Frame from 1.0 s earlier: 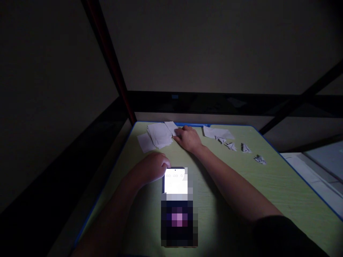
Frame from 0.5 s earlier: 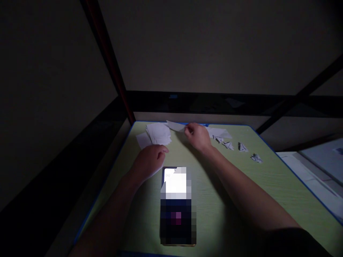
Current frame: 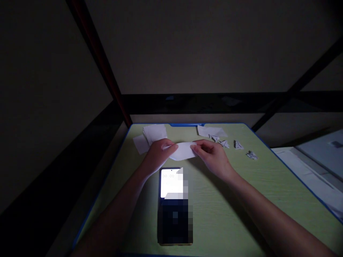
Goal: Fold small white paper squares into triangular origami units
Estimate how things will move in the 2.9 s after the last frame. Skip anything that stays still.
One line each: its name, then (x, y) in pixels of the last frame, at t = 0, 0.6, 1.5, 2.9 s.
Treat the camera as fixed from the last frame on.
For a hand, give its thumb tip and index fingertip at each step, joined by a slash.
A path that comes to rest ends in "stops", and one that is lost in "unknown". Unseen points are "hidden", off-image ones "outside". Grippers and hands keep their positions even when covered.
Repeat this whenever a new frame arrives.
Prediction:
white paper sheet: (183, 151) (184, 150) (185, 167) (188, 168)
left hand: (179, 145)/(177, 149) (174, 152)/(174, 153) (180, 156)/(175, 166) (177, 152)/(176, 166)
right hand: (192, 146)/(191, 147) (195, 148)/(196, 149) (192, 157)/(191, 154) (190, 161)/(189, 155)

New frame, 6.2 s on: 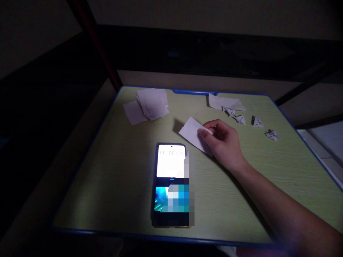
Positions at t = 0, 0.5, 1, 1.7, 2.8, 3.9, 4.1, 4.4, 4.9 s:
white paper sheet: (195, 134) (197, 133) (201, 128) (195, 143) (206, 149) (195, 154) (195, 149) (197, 148) (193, 155)
right hand: (200, 131)/(203, 132) (201, 129)/(204, 129) (205, 125)/(209, 125) (199, 136)/(202, 136) (205, 135)/(208, 134) (204, 151)/(194, 139) (203, 153)/(191, 139) (204, 154)/(195, 135) (210, 152)/(202, 130)

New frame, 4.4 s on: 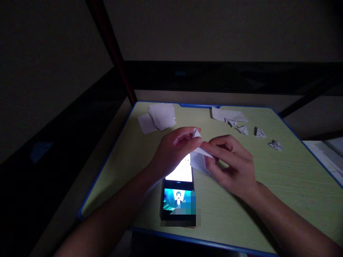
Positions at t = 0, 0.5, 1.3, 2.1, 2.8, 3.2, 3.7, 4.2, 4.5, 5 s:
white paper sheet: (199, 153) (196, 159) (201, 159) (202, 160) (204, 162) (204, 162) (204, 162) (203, 159) stops
left hand: (201, 141)/(201, 133) (201, 141)/(205, 127) (199, 149)/(202, 137) (200, 151)/(204, 140) (204, 154)/(207, 145) (203, 154)/(206, 144) (202, 153)/(209, 145) (201, 151)/(209, 145) (203, 152)/(208, 144) (200, 149)/(207, 143)
right hand: (206, 160)/(197, 143) (210, 157)/(202, 139) (208, 142)/(203, 142) (208, 142)/(206, 142) (213, 142)/(212, 143) (213, 140)/(213, 142) (213, 138)/(213, 143) (211, 140)/(212, 145) (214, 138)/(215, 145) (215, 136)/(215, 144)

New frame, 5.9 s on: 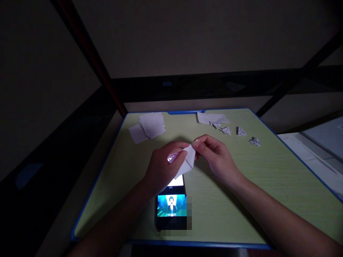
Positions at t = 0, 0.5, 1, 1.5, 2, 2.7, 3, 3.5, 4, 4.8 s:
white paper sheet: (187, 161) (186, 160) (187, 160) (186, 156) (186, 156) (187, 154) (188, 156) (186, 156) (185, 156) (184, 153)
left hand: (185, 154)/(190, 148) (184, 153)/(189, 147) (185, 152)/(188, 155) (182, 150)/(185, 154) (182, 149)/(184, 153) (184, 152)/(188, 144) (183, 152)/(188, 144) (181, 150)/(187, 143) (181, 149)/(185, 140) (179, 147)/(182, 138)
right hand: (193, 143)/(194, 150) (191, 144)/(194, 155) (193, 145)/(197, 154) (191, 146)/(195, 156) (193, 146)/(193, 153) (193, 144)/(196, 155) (193, 144)/(196, 155) (192, 147)/(196, 158) (191, 148)/(194, 159) (188, 151)/(192, 163)

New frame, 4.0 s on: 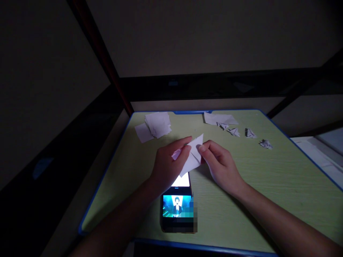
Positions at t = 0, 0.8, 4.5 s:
white paper sheet: (192, 156) (191, 153) (196, 139)
left hand: (189, 148)/(193, 140) (187, 146)/(190, 138) (167, 152)/(166, 156)
right hand: (199, 148)/(202, 160) (196, 151)/(200, 164) (203, 138)/(208, 149)

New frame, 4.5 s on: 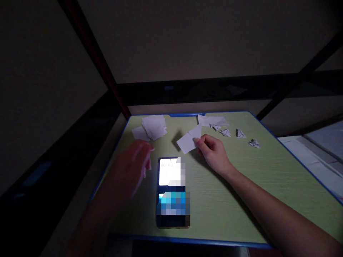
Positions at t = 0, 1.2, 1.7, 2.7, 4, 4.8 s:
white paper sheet: (189, 140) (191, 139) (191, 139) (190, 139) (188, 142) (187, 161)
smartphone with lit screen: (171, 190) (173, 192) (172, 191) (171, 193) (173, 197) (173, 197)
left hand: (161, 151)/(161, 156) (186, 167)/(172, 157) (184, 168)/(172, 159) (185, 171)/(171, 159) (178, 137)/(174, 139) (186, 150)/(185, 159)
right hand: (195, 139)/(201, 149) (197, 138)/(202, 148) (197, 138)/(202, 148) (197, 139)/(202, 148) (195, 141)/(200, 151) (190, 150)/(197, 162)

